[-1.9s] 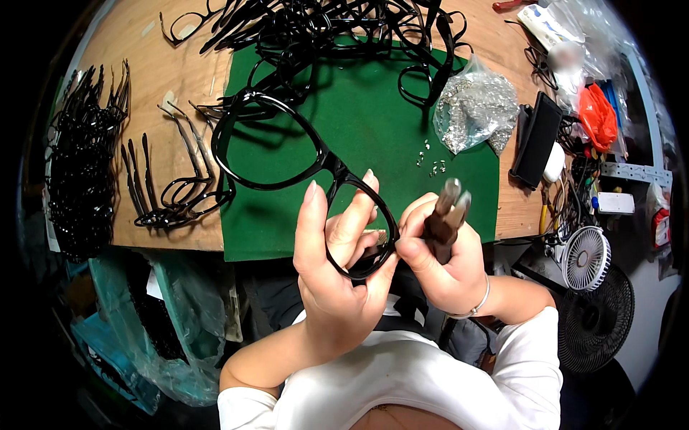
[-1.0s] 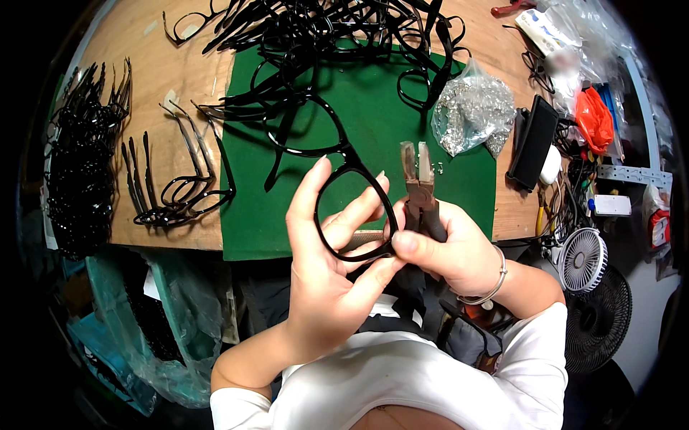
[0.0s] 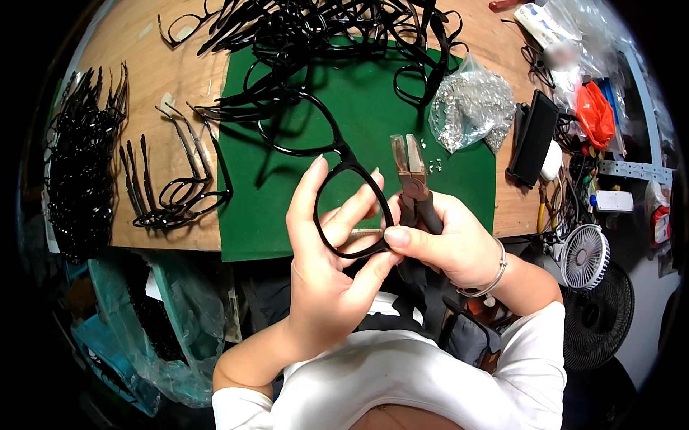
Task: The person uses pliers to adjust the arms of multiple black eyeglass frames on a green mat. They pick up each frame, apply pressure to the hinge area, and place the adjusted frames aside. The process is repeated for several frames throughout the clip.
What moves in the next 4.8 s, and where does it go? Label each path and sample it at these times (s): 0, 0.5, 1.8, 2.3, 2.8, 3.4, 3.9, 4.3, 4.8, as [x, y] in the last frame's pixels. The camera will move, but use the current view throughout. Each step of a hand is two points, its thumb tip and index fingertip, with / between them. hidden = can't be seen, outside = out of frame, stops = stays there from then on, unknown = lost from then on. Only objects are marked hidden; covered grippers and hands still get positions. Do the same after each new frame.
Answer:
metal pliers with dark handles: [413, 185] [409, 275] [417, 165] [415, 206] [420, 179] [400, 261] [416, 231] [408, 194] [415, 197]
black eyeglass frame: [346, 155] [337, 168] [358, 253] [376, 246] [387, 276] [365, 305] [370, 299] [239, 180] [195, 190]
left hand: [394, 251]/[315, 165] [373, 281]/[300, 175] [362, 299]/[339, 237] [384, 271]/[366, 221] [383, 290]/[375, 229] [358, 314]/[367, 263] [366, 300]/[371, 250] [256, 208]/[249, 177] [202, 199]/[177, 153]
right hand: [392, 232]/[391, 232] [406, 300]/[404, 287] [422, 181]/[425, 167] [383, 225]/[389, 214] [392, 221]/[387, 223] [400, 291]/[407, 274] [414, 255]/[418, 241] [397, 218]/[405, 210] [401, 216]/[408, 207]

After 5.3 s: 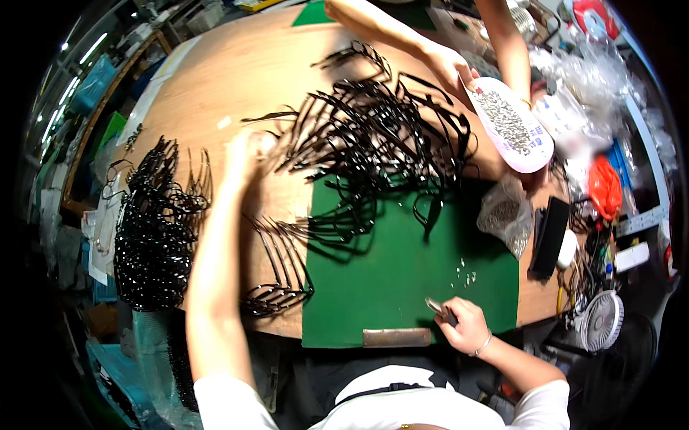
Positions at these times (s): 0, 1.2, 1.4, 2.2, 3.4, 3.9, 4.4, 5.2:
metal pliers with dark handles: [442, 312] [434, 289] [447, 293] [444, 316] [441, 327] [433, 304] [442, 299] [441, 354]
black eyeglass frame: [274, 137] [375, 314] [379, 302] [401, 290] [379, 321] [406, 360] [420, 355] [414, 385]
left hand: [252, 138]/[253, 141] [412, 370]/[357, 320] [418, 356]/[371, 312] [430, 356]/[382, 302] [403, 369]/[362, 322] [402, 365]/[401, 356] [422, 363]/[410, 329] [409, 391]/[416, 358]
right hand: [440, 320]/[444, 312] [447, 301]/[449, 290] [448, 310]/[450, 297] [431, 344]/[426, 345] [448, 335]/[453, 299] [444, 314]/[444, 303] [422, 325]/[422, 326] [439, 373]/[443, 364]

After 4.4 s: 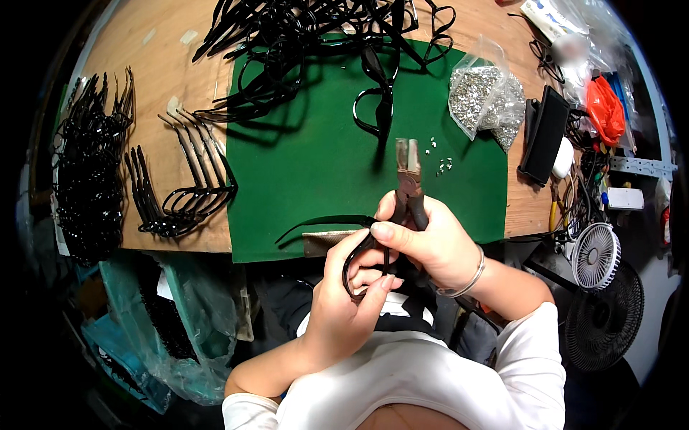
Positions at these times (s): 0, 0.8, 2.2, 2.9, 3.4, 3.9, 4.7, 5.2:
metal pliers with dark handles: [409, 184] [412, 269] [410, 172] [408, 167] [406, 170] [396, 180] [436, 212] [439, 200]
black eyeglass frame: [382, 269] [375, 313] [207, 201] hidden hidden hidden hidden hidden
black eyeglass frame: hidden hidden hidden hidden hidden hidden [244, 51] [205, 184]
small stack of black eyeglass frames: [179, 213] [179, 213] [179, 213] [179, 213] [179, 213] [166, 204] [153, 210] [153, 210]
left hand: [385, 281]/[366, 229] [366, 324]/[375, 273] [215, 208]/[190, 184] [162, 207]/[140, 166] [114, 172]/[106, 166] [197, 200]/[177, 177] [257, 27]/[265, 34] [270, 265]/[183, 193]
right hand: [380, 223]/[382, 225] [408, 299]/[415, 284] [388, 202]/[395, 191] [390, 190]/[394, 186] [390, 193]/[398, 189] [379, 205]/[387, 194] [425, 234]/[429, 218] [451, 214]/[453, 180]

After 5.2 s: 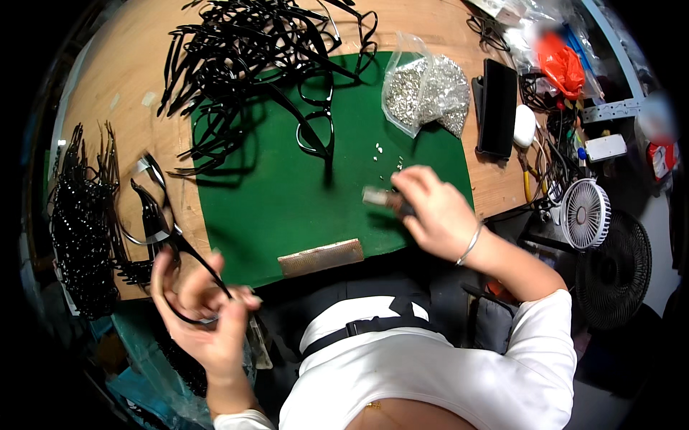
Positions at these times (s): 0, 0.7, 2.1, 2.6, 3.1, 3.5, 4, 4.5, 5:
metal pliers with dark handles: [393, 201] [381, 184] [368, 288] [363, 278] [378, 179] [379, 187] [353, 200] [376, 266] [363, 264]
black eyeglass frame: [174, 239] [270, 215] [276, 217] [286, 212] [289, 241] [333, 288] [351, 275] [347, 308] [348, 314]
left hand: [236, 292]/[162, 248] [339, 274]/[250, 230] [333, 306]/[250, 229] [333, 296]/[264, 222] [326, 295]/[271, 253] [324, 284]/[329, 292] [356, 290]/[335, 248] [339, 316]/[337, 275] [341, 316]/[340, 275]
right hand: [409, 211]/[402, 179] [386, 206]/[383, 193] [369, 318]/[372, 302] [366, 303]/[381, 281] [388, 197]/[390, 187] [387, 202]/[386, 188] [334, 237]/[344, 238] [373, 290]/[376, 274] [368, 285]/[386, 266]

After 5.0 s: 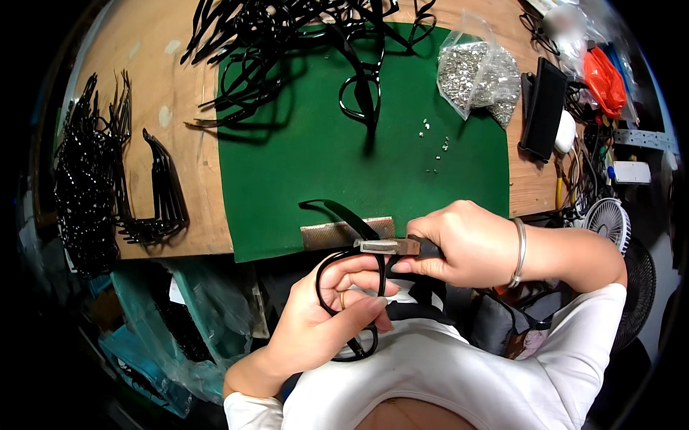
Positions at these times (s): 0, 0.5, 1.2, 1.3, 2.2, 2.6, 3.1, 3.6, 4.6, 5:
metal pliers with dark handles: [403, 247] [415, 180] [409, 179] [406, 185] [437, 168] [456, 177] [449, 164] [432, 165] [429, 189] [434, 208]
black eyeglass frame: [380, 301] [239, 171] [262, 191] [262, 193] [251, 161] stops
black eyeglass frame: [369, 76] [369, 76] [369, 76] [369, 76] [402, 153] [390, 193] [352, 219] [271, 129] [332, 179] [326, 169]
left hand: [374, 303]/[378, 256] [286, 188]/[274, 139] [282, 200]/[282, 161] [278, 205]/[277, 160] [370, 120]/[358, 108] [370, 284]/[378, 249] [368, 271]/[343, 221] [298, 185]/[268, 156] [397, 249]/[320, 199] [387, 271]/[301, 187]
right hand: [406, 271]/[425, 253] [410, 205]/[415, 194] [406, 200]/[411, 192] [404, 205]/[410, 196] [406, 192]/[414, 175] [445, 201]/[443, 183] [454, 185]/[455, 164] [443, 180]/[445, 168] [399, 234]/[403, 226] [413, 255]/[409, 245]

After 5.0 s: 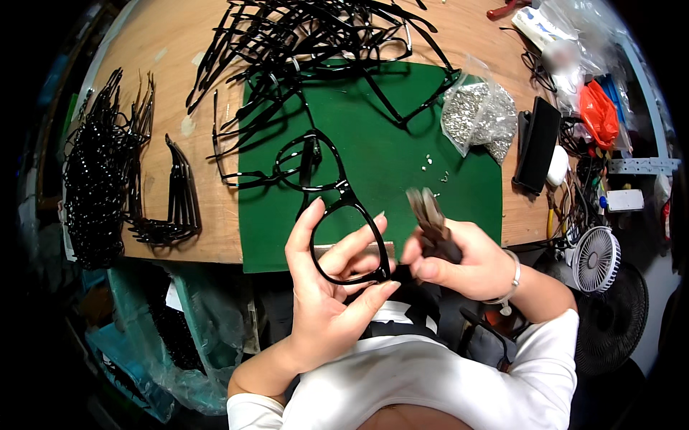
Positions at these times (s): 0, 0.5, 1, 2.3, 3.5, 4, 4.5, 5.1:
metal pliers with dark handles: [434, 231] [407, 281] [412, 237] [406, 198] [415, 225] [418, 214] [407, 212] [447, 205]
black eyeglass frame: [346, 191] [355, 199] [348, 209] [385, 284] [384, 305] [295, 185] [284, 207] [284, 207]
black eyeglass frame: hidden hidden hidden hidden hidden hidden [253, 96] [289, 181]
left hand: [391, 283]/[322, 205] [384, 289]/[324, 208] [384, 286]/[331, 213] [387, 291]/[371, 242] [380, 308]/[384, 266] [327, 187]/[319, 149] [273, 92]/[253, 84] [312, 235]/[279, 206]
right hand: [414, 270]/[410, 263] [407, 299]/[425, 283] [423, 248]/[428, 209] [381, 236]/[387, 243] [412, 248]/[420, 236] [408, 233]/[415, 219] [403, 230]/[410, 217] [449, 224]/[454, 199]

